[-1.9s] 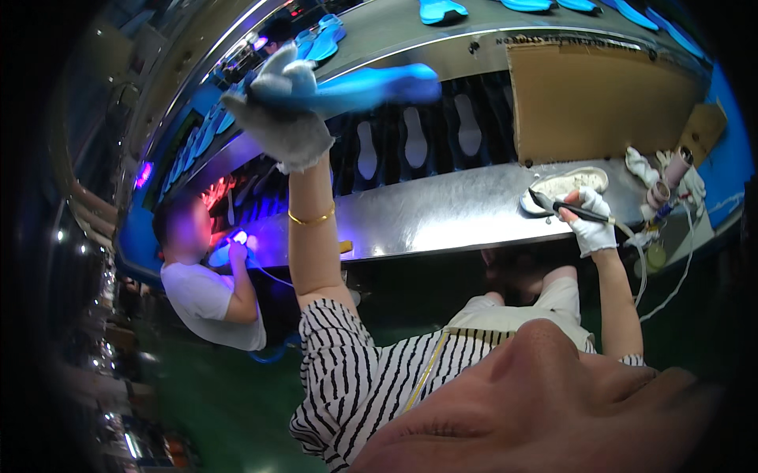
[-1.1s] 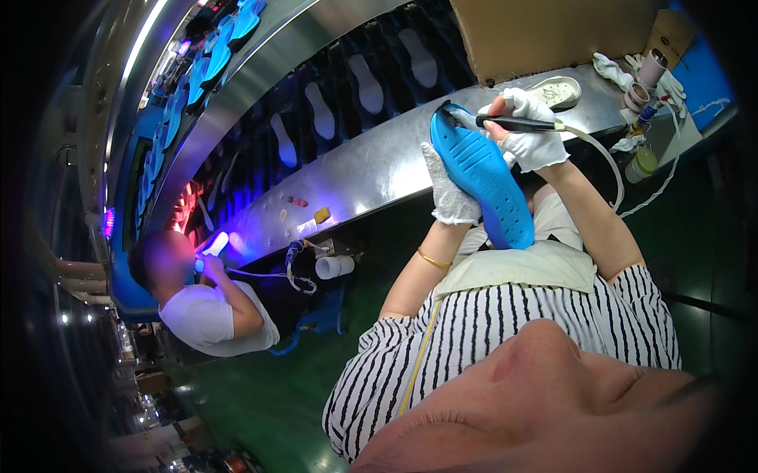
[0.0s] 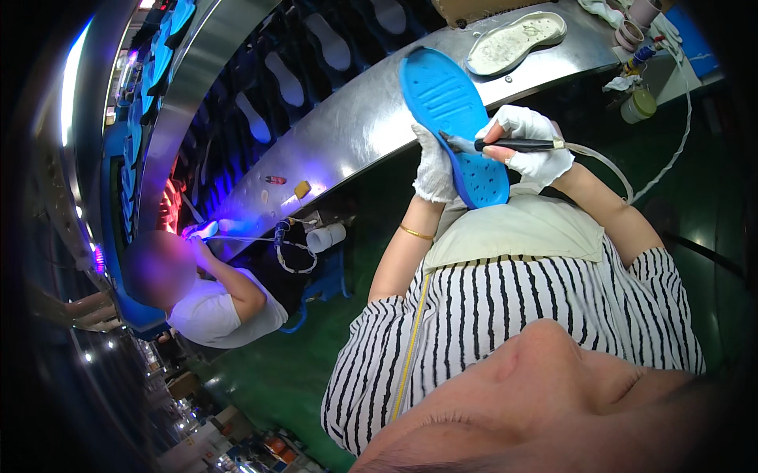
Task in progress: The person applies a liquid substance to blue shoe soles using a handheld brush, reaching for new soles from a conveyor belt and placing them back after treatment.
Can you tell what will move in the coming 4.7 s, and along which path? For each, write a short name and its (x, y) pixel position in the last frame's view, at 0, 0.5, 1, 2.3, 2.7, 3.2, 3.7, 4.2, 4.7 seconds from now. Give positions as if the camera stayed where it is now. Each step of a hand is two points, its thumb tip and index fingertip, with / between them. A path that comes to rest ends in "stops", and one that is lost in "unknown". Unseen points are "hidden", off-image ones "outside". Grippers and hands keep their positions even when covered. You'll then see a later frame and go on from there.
blue shoe sole: (455, 124) (386, 88) (362, 66) (376, 44) (437, 111) (454, 111) (425, 96) (411, 66) (389, 55)
black glue brush with hose: (503, 144) (495, 116) (489, 118) (513, 64) (505, 68) (490, 101) (492, 115) (492, 120) (485, 116)
left hand: (411, 121)/(451, 106) (363, 99)/(404, 60) (316, 110)/(384, 35) (324, 45)/(379, 24) (403, 92)/(442, 83) (405, 88)/(443, 70) (362, 89)/(404, 59) (366, 92)/(408, 53) (345, 87)/(385, 35)
right hand: (492, 147)/(494, 137) (476, 134)/(477, 125) (479, 125)/(479, 116) (493, 88)/(495, 79) (484, 71)/(490, 60) (476, 105)/(473, 90) (478, 128)/(475, 112) (473, 120)/(475, 112) (471, 130)/(472, 119)

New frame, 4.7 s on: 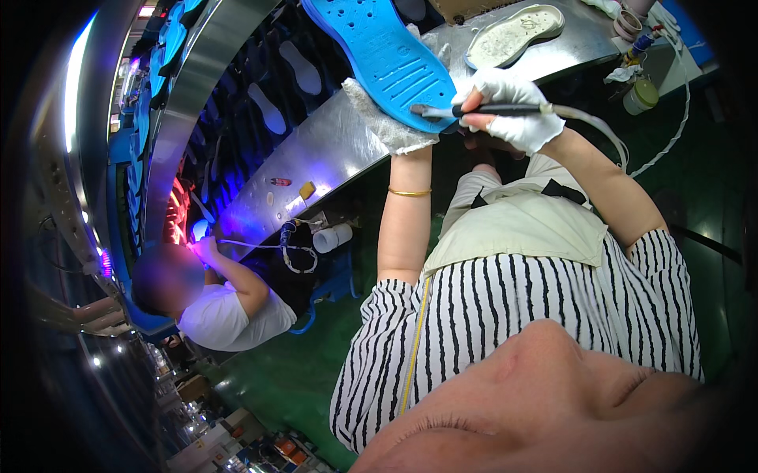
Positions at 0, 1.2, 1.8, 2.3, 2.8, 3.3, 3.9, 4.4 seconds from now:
blue shoe sole: (385, 53) (457, 51) (436, 38) (417, 45) (418, 53) (407, 52) outside outside
black glue brush with hose: (483, 110) (496, 96) (490, 99) (479, 118) (476, 75) (479, 29) (476, 18) (548, 16)
left hand: (342, 87)/(380, 34) (408, 30)/(439, 42) (380, 39)/(431, 29) (371, 62)/(414, 34) (372, 69)/(415, 41) (352, 63)/(401, 38) (295, 6)/outside outside
right hand: (469, 125)/(470, 114) (485, 121)/(479, 112) (471, 119)/(473, 108) (462, 117)/(464, 110) (457, 83)/(457, 74) (462, 53)/(456, 37) (478, 25)/(470, 20) (542, 29)/(548, 17)

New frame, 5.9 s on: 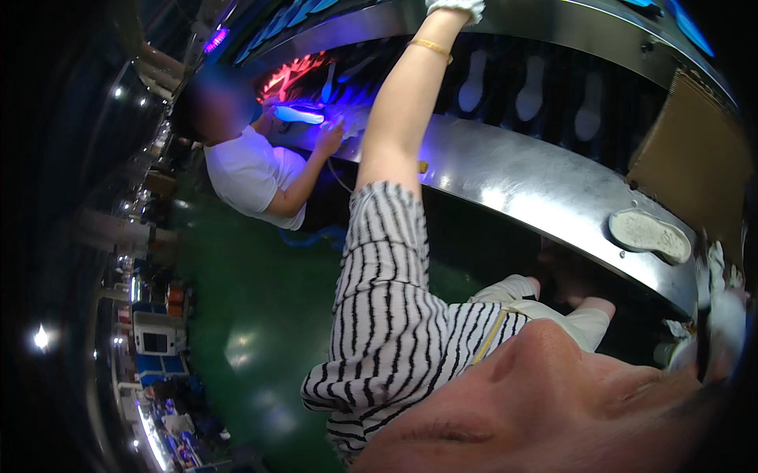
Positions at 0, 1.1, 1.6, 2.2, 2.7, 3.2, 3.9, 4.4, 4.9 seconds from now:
blue shoe sole: hidden (576, 261) (576, 253) (563, 259) (570, 205) (562, 158) (613, 202) (602, 197) (588, 134)
black glue brush with hose: (703, 337) (634, 248) (603, 254) (593, 290) (586, 285) (606, 268) (611, 264) (611, 257) (642, 253)
left hand: (558, 5)/outside (552, 193)/(598, 204) (550, 195)/(593, 208) (545, 206)/(581, 229) (540, 186)/(583, 195) (514, 151)/(593, 148) (606, 174)/(624, 189) (625, 168)/(620, 177) (558, 113)/(604, 136)
right hand: (717, 299)/(723, 272) (620, 240)/(631, 235) (594, 251)/(608, 242) (581, 286)/(592, 283) (577, 280)/(586, 276) (590, 268)/(592, 261) (592, 274)/(594, 266) (603, 263)/(604, 256) (624, 256)/(631, 251)

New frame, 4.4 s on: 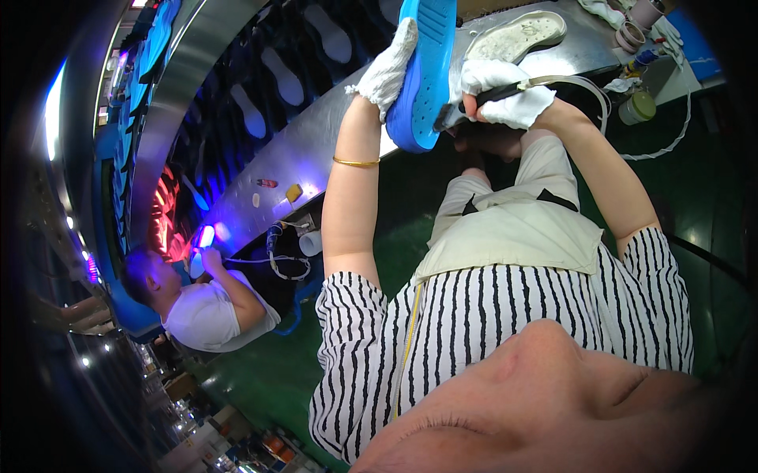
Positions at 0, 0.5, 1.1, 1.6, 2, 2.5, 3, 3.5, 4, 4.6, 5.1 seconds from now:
blue shoe sole: (425, 65) (347, 40) (464, 121) (433, 103) (410, 96) (395, 68) (380, 56) (387, 46) (440, 56) (451, 64) (417, 59)
black glue brush with hose: (483, 101) (503, 68) (495, 74) (489, 122) (487, 111) (488, 117) (488, 131) (500, 119) (481, 113) (505, 89) (477, 115)
left hand: (409, 24)/(428, 32) (301, 60)/(366, 23) (413, 100)/(455, 82) (382, 91)/(420, 68) (347, 99)/(388, 63) (349, 98)/(386, 49) (335, 91)/(379, 34) (328, 68)/(382, 21) (383, 37)/(426, 43) (401, 42)/(444, 48) (367, 73)/(409, 44)
right hand: (482, 112)/(476, 108) (489, 89)/(490, 78) (475, 77)/(482, 66) (468, 132)/(469, 119) (473, 120)/(472, 110) (468, 129)/(470, 121) (475, 141)/(475, 130) (481, 133)/(482, 123) (481, 135)/(472, 128) (493, 112)/(491, 101) (453, 119)/(465, 111)

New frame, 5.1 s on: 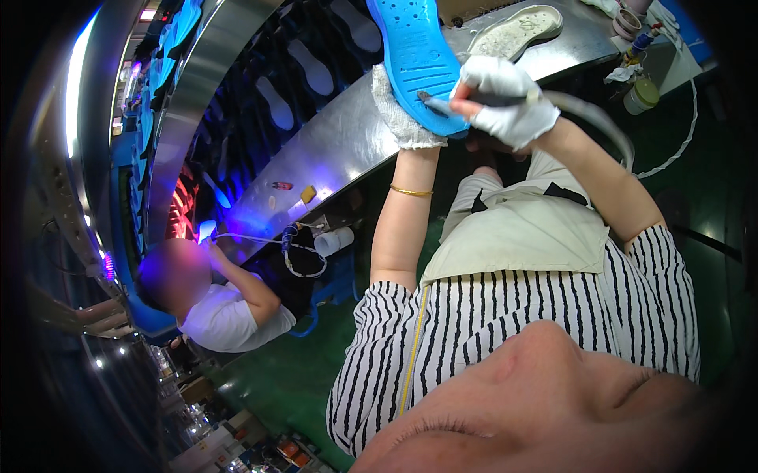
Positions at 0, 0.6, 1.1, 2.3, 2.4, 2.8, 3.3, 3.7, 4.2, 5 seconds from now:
blue shoe sole: (419, 57) (428, 71) (433, 78) outside outside hidden hidden hidden hidden hidden
blue shoe sole: hidden hidden hidden hidden hidden (171, 29) (163, 60) (145, 87) (446, 155) (450, 127)
black glue brush with hose: (476, 103) (482, 82) (489, 83) (552, 55) (541, 52) (517, 44) (515, 43) (531, 55) (518, 74) (472, 124)
left hand: (372, 72)/(410, 43) (383, 88)/(423, 56) (383, 86)/(425, 63) outside (196, 14)/outside (205, 19)/(188, 25) (177, 67)/(164, 72) (90, 166)/(101, 126) (363, 96)/(416, 80) (371, 99)/(417, 70)
right hand: (454, 108)/(464, 100) (456, 90)/(460, 85) (482, 94)/(479, 78) (538, 64)/(536, 31) (529, 64)/(527, 34) (512, 58)/(507, 37) (502, 53)/(502, 32) (519, 59)/(518, 41) (504, 81)/(509, 66) (457, 124)/(454, 106)

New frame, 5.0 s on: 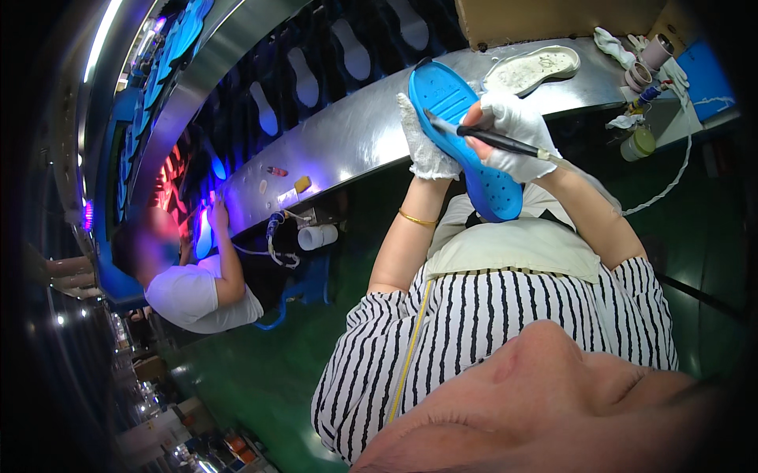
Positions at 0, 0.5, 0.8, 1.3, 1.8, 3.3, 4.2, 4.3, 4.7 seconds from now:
blue shoe sole: (464, 140) (470, 145) (451, 124) (393, 87) (431, 71) (425, 114) (456, 111) (452, 106) (456, 91)
black glue brush with hose: (488, 138) (520, 152) (515, 145) (498, 148) (512, 136) (516, 100) (502, 130) (497, 145) (520, 101)
left hand: (395, 98)/(440, 83) (422, 131)/(474, 123) (409, 127)/(461, 108) (360, 117)/(414, 66) (382, 98)/(452, 57) (385, 94)/(433, 86) (406, 88)/(437, 74) (398, 86)/(430, 72) (400, 104)/(448, 78)
right hand: (474, 136)/(475, 119) (505, 160)/(511, 154) (501, 155)/(506, 150) (487, 156)/(489, 147) (501, 148)/(497, 136) (503, 104)/(508, 94) (488, 142)/(486, 125) (486, 148)/(484, 134) (498, 105)/(498, 97)

